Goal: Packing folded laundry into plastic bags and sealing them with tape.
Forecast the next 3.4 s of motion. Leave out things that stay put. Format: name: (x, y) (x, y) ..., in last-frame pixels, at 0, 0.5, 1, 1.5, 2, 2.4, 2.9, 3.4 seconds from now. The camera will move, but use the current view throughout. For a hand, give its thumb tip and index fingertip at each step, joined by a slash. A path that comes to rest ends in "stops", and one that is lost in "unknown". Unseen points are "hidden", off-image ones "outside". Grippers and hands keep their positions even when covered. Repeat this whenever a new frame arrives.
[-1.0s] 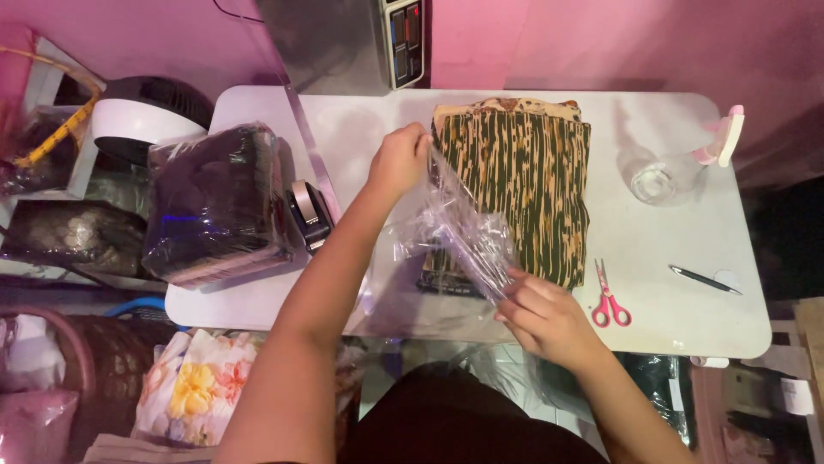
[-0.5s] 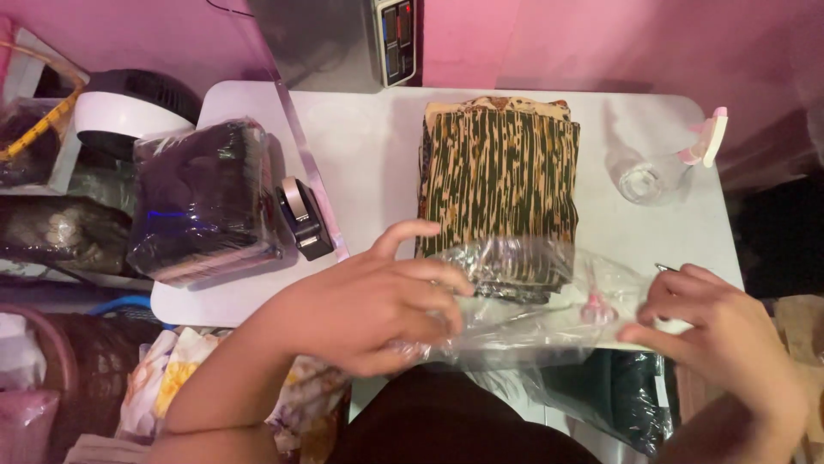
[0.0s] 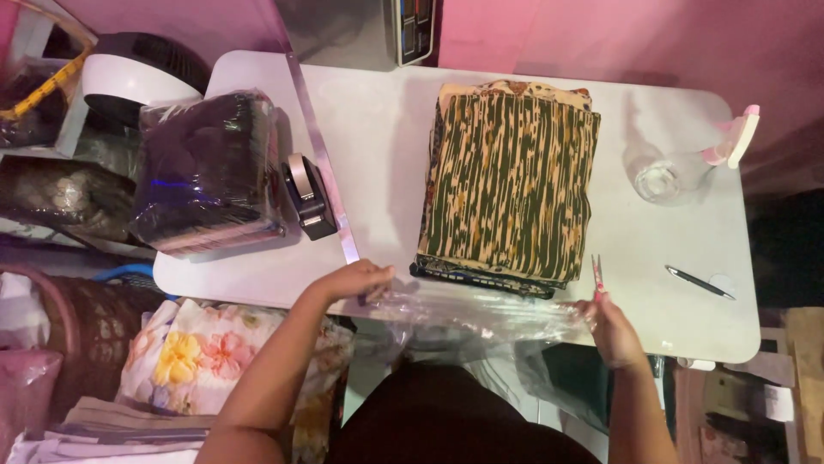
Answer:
clear plastic bag: (476, 322) (474, 320) (462, 311) (470, 309) (472, 307) (484, 305) (483, 301) (465, 299)
left hand: (397, 273)/(391, 295) (408, 283)/(401, 269) (404, 272)/(396, 274) (419, 207)/(415, 204) (403, 278)/(409, 261) (418, 270)/(422, 263) (445, 245)/(430, 243) (449, 252)/(439, 250)
right hand: (605, 294)/(590, 314) (550, 320)/(548, 316) (544, 304)/(552, 311) (563, 260)/(563, 260) (564, 303)/(562, 292) (573, 300)/(566, 292) (564, 270)/(561, 255) (460, 255)/(457, 212)

